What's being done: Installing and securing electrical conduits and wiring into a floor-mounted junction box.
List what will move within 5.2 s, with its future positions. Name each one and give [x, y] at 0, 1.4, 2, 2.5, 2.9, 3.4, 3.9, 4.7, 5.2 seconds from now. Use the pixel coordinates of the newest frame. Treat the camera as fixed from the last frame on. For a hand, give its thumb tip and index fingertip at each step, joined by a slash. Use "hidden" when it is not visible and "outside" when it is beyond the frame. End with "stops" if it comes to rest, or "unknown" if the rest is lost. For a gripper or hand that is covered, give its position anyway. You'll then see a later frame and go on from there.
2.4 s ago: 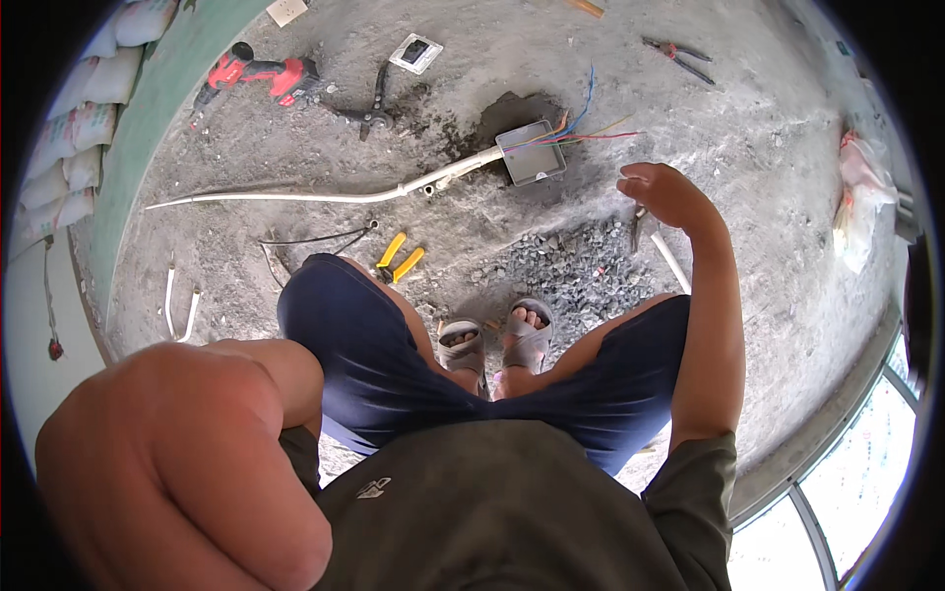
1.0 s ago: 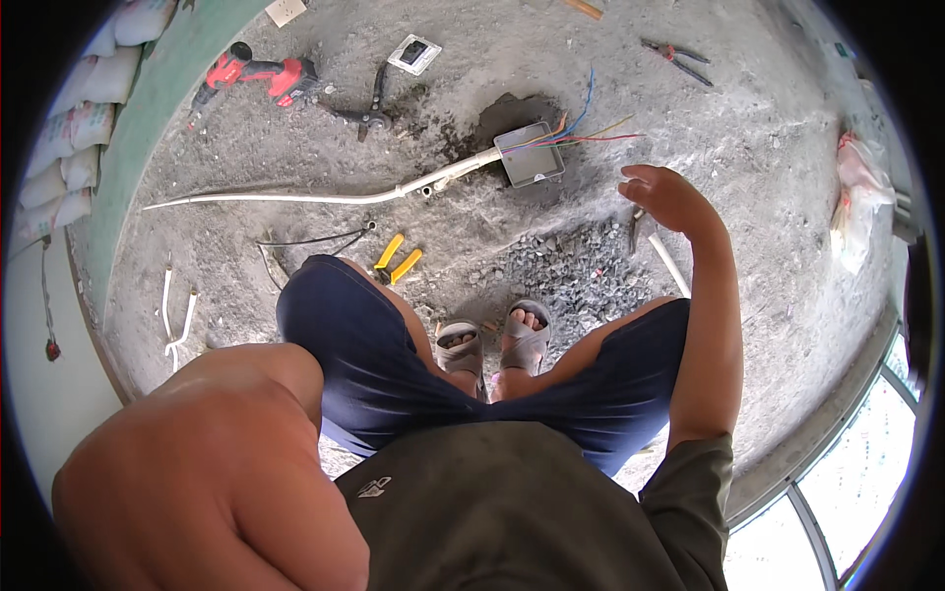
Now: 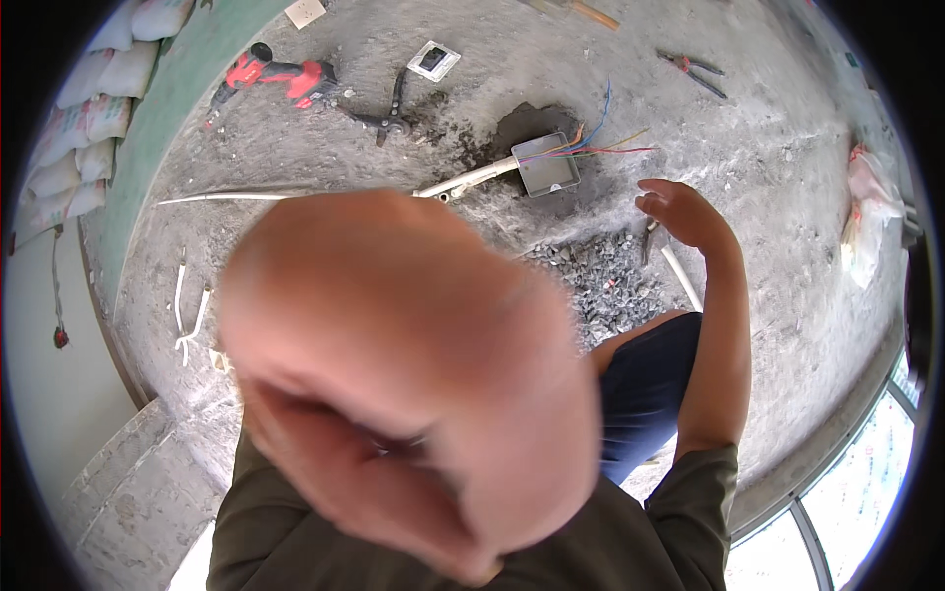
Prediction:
left hand: [463, 576]/[459, 522] [593, 475]/[582, 463] [588, 365]/[586, 352] [572, 353]/[567, 348] [577, 348]/[572, 342] [588, 344]/[578, 334] [578, 348]/[577, 331] [591, 350]/[588, 334] [563, 445]/[555, 447]
right hand: [641, 203]/[646, 188] [625, 190]/[622, 176] [626, 187]/[624, 176] [638, 189]/[638, 178] [637, 189]/[638, 178] [637, 190]/[637, 178] [634, 186]/[635, 174] [631, 186]/[633, 169] [550, 282]/[557, 259]

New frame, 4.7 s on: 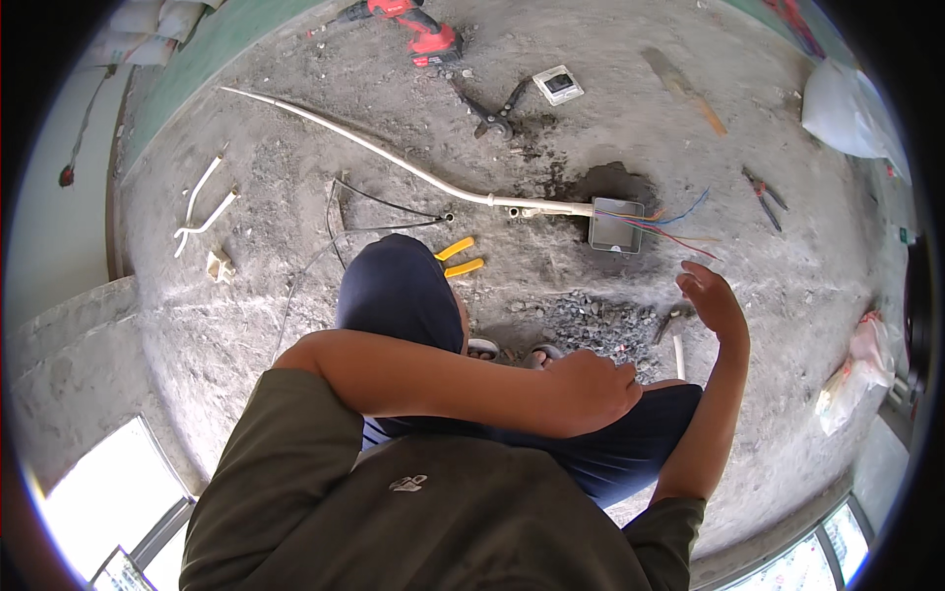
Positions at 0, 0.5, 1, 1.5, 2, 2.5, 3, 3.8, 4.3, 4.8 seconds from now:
left hand: [609, 404]/[611, 390] [553, 476]/[545, 476] [430, 564]/[447, 557] outside [310, 574]/[314, 565] outside [389, 532]/[389, 528] [468, 205]/[485, 212] [458, 280]/[474, 278] [467, 272]/[477, 274]
right hand: [682, 280]/[687, 266] [594, 334]/[603, 315] [498, 433]/[502, 410] [564, 574]/[561, 571] outside outside [479, 525]/[489, 524] [457, 390]/[468, 370] [453, 367]/[468, 339] [427, 319]/[475, 332]

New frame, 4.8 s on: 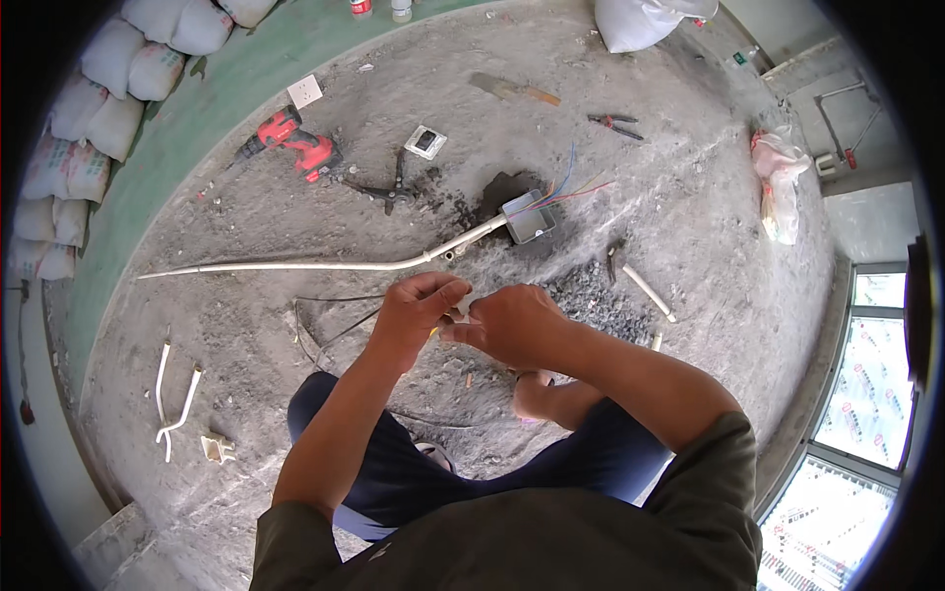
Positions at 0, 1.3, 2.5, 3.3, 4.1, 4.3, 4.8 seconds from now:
small translucent plastic connector: [461, 309] [458, 323] [453, 322] [448, 321] [442, 314] stops
left hand: [459, 285]/[464, 288] [455, 306]/[460, 302] [448, 302]/[456, 302] [442, 298]/[451, 299] [435, 295]/[443, 296] stops
right hand: [451, 339]/[489, 334] [451, 345]/[494, 344] [494, 405]/[504, 383] [489, 402]/[499, 381] [479, 393]/[493, 373] stops

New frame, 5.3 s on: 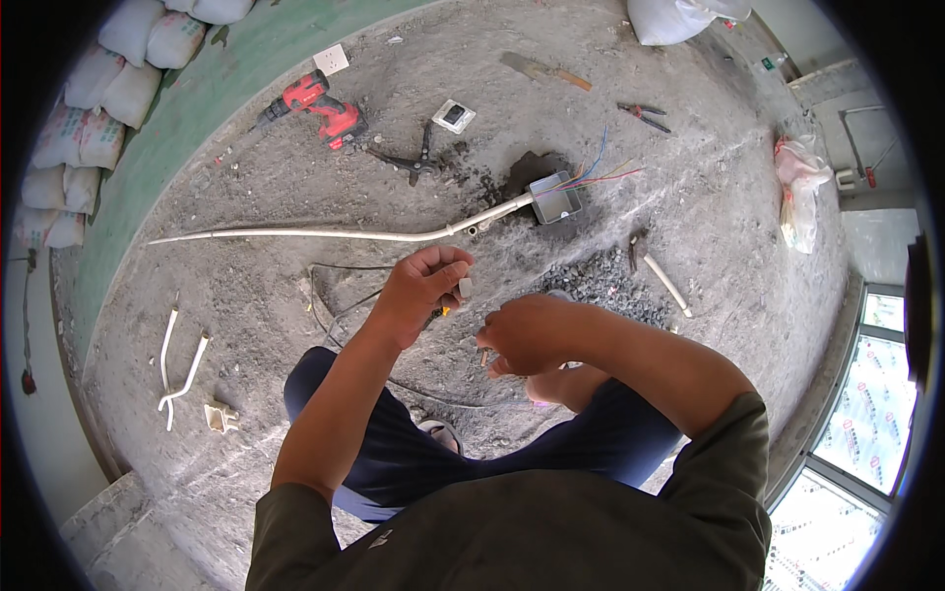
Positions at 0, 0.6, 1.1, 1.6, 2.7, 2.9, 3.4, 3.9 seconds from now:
yellow-handled wire stripper: hidden hidden [440, 302] [440, 302] [440, 302] [436, 308] [426, 323] [435, 320]
pair of black cables: [343, 287] [343, 287] [343, 287] [343, 287] [370, 297] [369, 308] [379, 309] [384, 301]
small translucent plastic connector: [465, 287] [465, 286] [468, 271] [462, 221] hidden hidden hidden hidden
left hand: [463, 266]/[470, 262] [459, 262]/[469, 259] [461, 254]/[459, 240] [458, 212]/[456, 205] [363, 307]/[359, 302] [360, 314]/[360, 315] [376, 322]/[382, 321] [378, 311]/[385, 314]
right hand: [498, 372]/[502, 351] [498, 369]/[501, 349] [489, 302]/[504, 281] [481, 226]/[478, 228] [451, 306]/[432, 292] [450, 307]/[440, 299] [427, 318]/[419, 315] [432, 312]/[431, 309]

